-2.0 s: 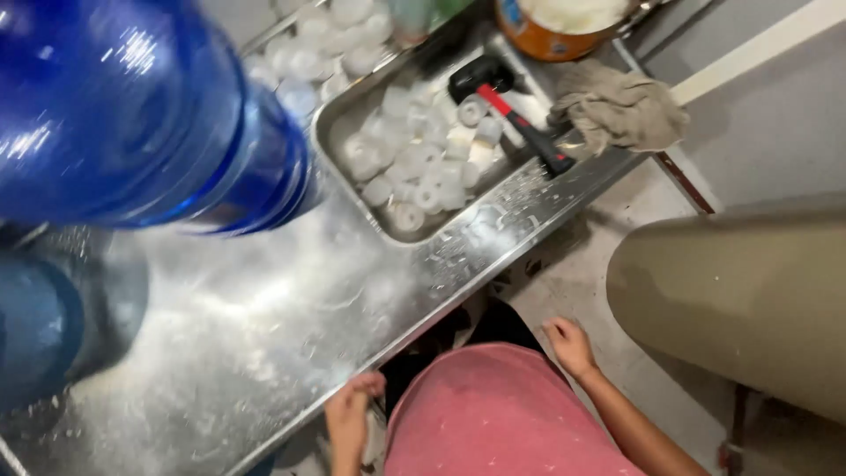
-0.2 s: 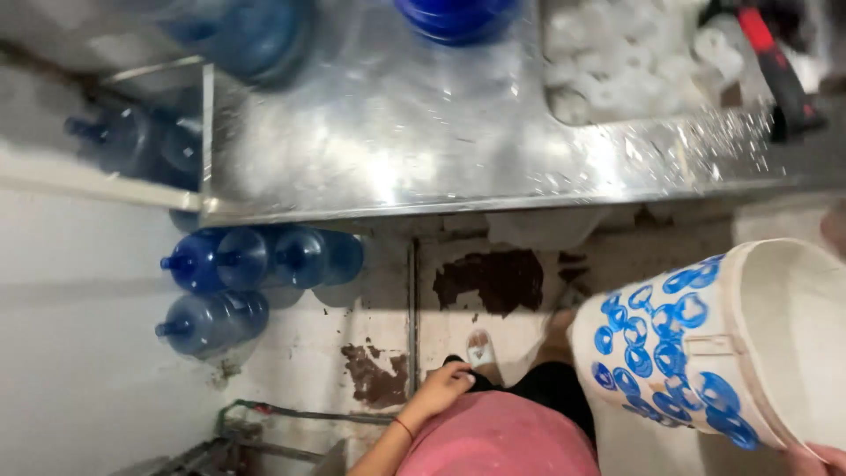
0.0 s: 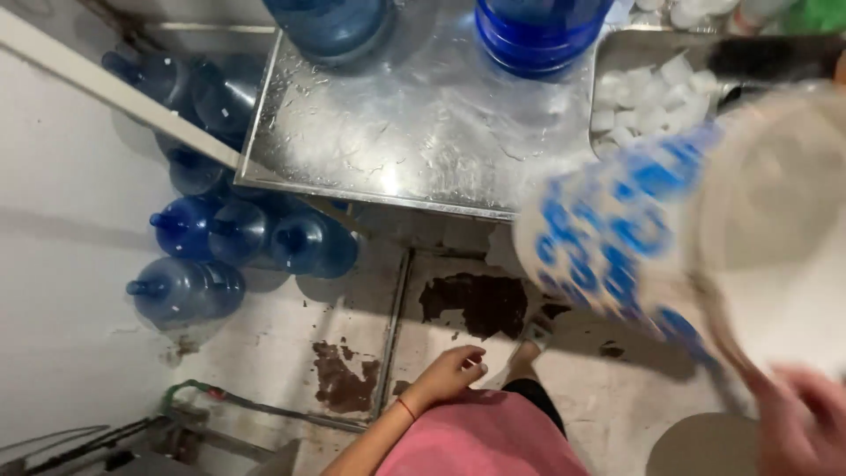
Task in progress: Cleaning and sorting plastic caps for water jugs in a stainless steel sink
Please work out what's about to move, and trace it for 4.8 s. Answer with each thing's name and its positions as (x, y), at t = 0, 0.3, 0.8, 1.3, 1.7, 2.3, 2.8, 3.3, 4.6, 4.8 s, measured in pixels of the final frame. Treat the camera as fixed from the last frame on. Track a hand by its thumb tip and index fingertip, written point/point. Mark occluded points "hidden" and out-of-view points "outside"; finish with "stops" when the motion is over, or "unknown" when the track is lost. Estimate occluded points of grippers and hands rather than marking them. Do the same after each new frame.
white bucket with blue stickers: (701, 238) (421, 33) (374, 82) stops
white plastic jug cap: hidden hidden hidden hidden hidden hidden (708, 117) (709, 116) (572, 153) (564, 149)
small white cap plug: hidden hidden hidden hidden hidden hidden outside (801, 111) hidden hidden
left hand: (484, 362)/(486, 350) (447, 354)/(445, 340) (513, 314)/(504, 305) (636, 209)/(638, 209) (741, 117)/(743, 113) (717, 110)/(720, 112) (679, 127)/(690, 129) (692, 117)/(707, 115) (566, 144)/(581, 165) (566, 139)/(567, 166)
right hand: (727, 322)/(720, 339) (467, 92)/(472, 88) (609, 311)/(598, 306) (731, 217)/(720, 213) outside outside outside (800, 115)/(800, 104) (570, 143)/(557, 120) (563, 142)/(555, 122)

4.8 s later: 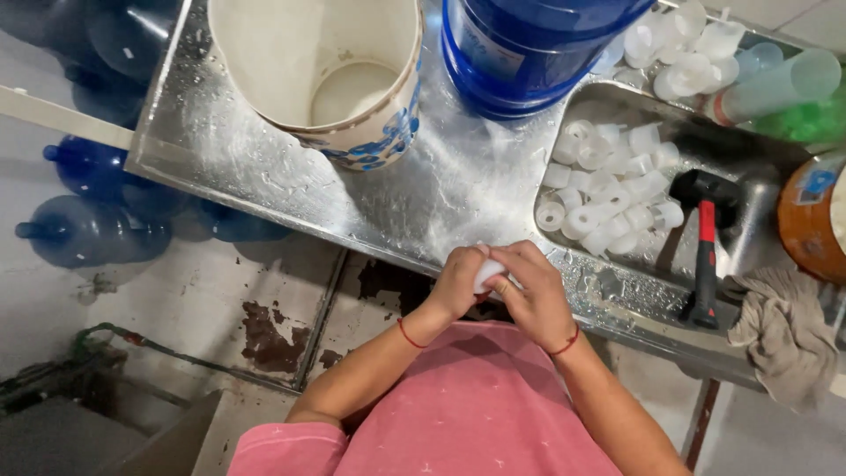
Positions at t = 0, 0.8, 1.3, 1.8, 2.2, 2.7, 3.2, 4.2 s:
white plastic jug cap: hidden (585, 199) (616, 198) (583, 265) (519, 265) (412, 51) hidden hidden
white plastic jug cap: hidden hidden hidden hidden hidden hidden (597, 146) (642, 239)
left hand: (495, 258)/(493, 279) (594, 200)/(585, 190) (610, 213)/(614, 211) (570, 255)/(575, 272) (522, 256)/(522, 281) (492, 158)/(447, 121) (600, 164)/(581, 149) (630, 215)/(649, 236)
right hand: (485, 277)/(484, 248) (617, 349)/(605, 343) (733, 333)/(731, 325) (600, 280)/(623, 252) (519, 278)/(522, 249) (592, 319)/(598, 297) (753, 347)/(760, 333) (831, 280)/(829, 274)

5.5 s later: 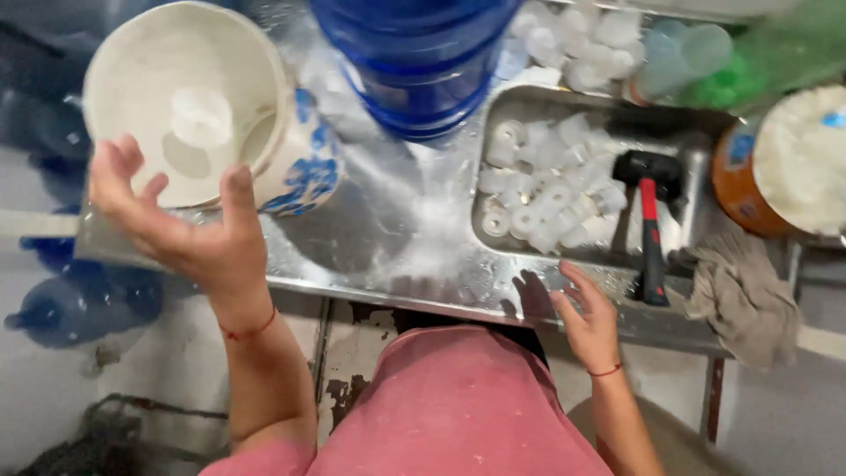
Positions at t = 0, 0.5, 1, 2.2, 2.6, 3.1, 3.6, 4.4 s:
white plastic jug cap: hidden hidden (573, 188) (461, 275) (149, 133) hidden hidden hidden
left hand: (264, 170)/(141, 146) (580, 195)/(557, 175) (582, 191)/(568, 176) (469, 283)/(470, 281) (251, 178)/(89, 158) (529, 189)/(512, 182) (549, 198)/(523, 182) (575, 248)/(564, 220)
right hand: (557, 296)/(561, 272) (693, 317)/(701, 300) (811, 190)/(834, 182) (468, 287)/(469, 261) (514, 304)/(510, 286) (616, 348)/(612, 331) (845, 214)/outside (678, 257)/(681, 253)

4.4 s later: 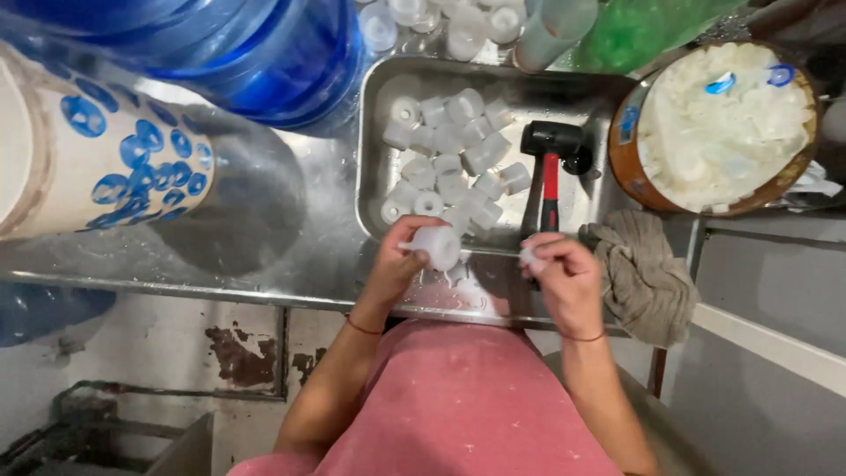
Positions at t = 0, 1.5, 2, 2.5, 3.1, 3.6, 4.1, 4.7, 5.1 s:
white plastic jug cap: (436, 246) outside hidden hidden hidden hidden hidden hidden hidden
white plastic jug cap: hidden hidden hidden (421, 215) (417, 243) (260, 253) (270, 290) (316, 270) (289, 281)
left hand: (424, 259)/(430, 222) outside (430, 189)/(415, 181) (447, 212)/(430, 216) (395, 227)/(424, 240) (227, 246)/(275, 243) (255, 279)/(285, 281) (320, 251)/(329, 271) (300, 271)/(310, 285)
right hand: (538, 258)/(542, 253) (391, 300)/(392, 278) (569, 303)/(566, 291) (757, 98)/(772, 89) (525, 219)/(515, 219) (442, 206)/(441, 198) (391, 192)/(394, 183) (314, 292)/(340, 255) (274, 300)/(280, 273)

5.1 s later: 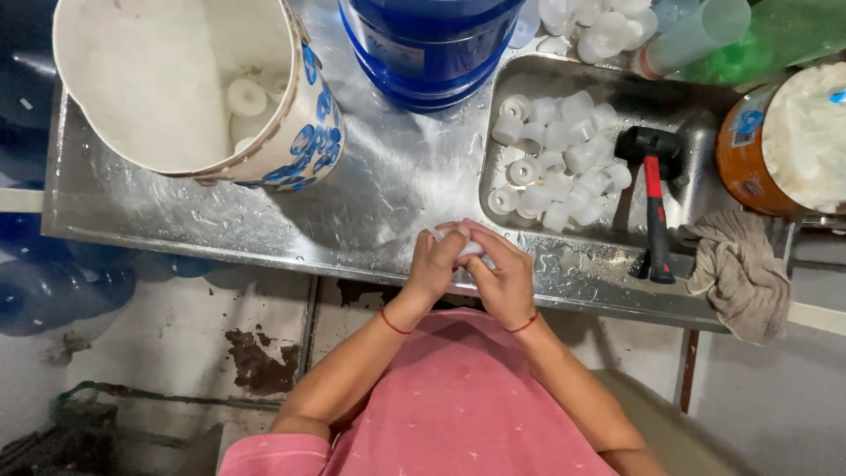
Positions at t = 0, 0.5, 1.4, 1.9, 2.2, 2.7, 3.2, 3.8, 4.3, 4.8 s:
white plastic jug cap: hidden hidden hidden (569, 212) (567, 217) (508, 236) (455, 240) (252, 84) hidden hidden
right hand: (455, 258)/(459, 233) (575, 283)/(576, 257) outside outside (678, 224)/(682, 207) (521, 254)/(531, 247) (466, 250)/(457, 225) (590, 285)/(594, 261) (750, 273)/(742, 262) outside

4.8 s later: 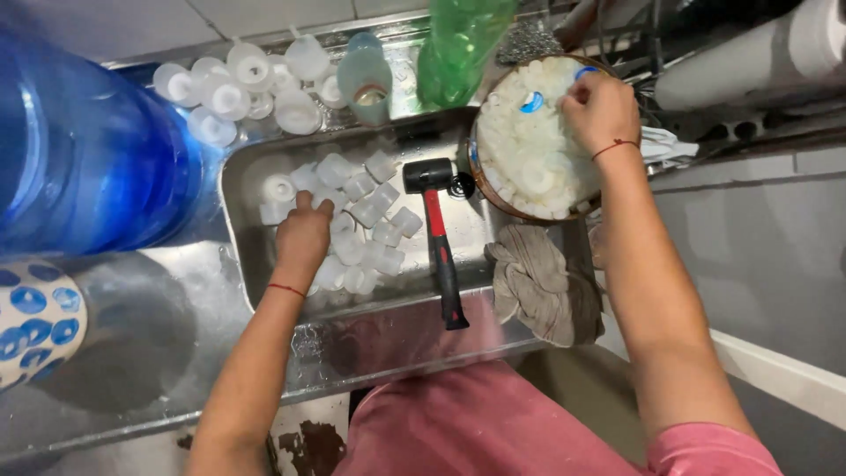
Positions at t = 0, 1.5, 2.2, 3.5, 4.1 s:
white plastic jug cap: hidden (206, 438) outside hidden hidden
white plastic jug cap: hidden hidden hidden (293, 310) (326, 321)
left hand: (319, 224)/(322, 215) (211, 407)/(238, 420) outside (280, 323)/(295, 311) (300, 308)/(334, 315)
right hand: (571, 99)/(573, 99) (182, 469)/(168, 428) (282, 425)/(282, 388) (580, 100)/(576, 82) (385, 330)/(389, 307)

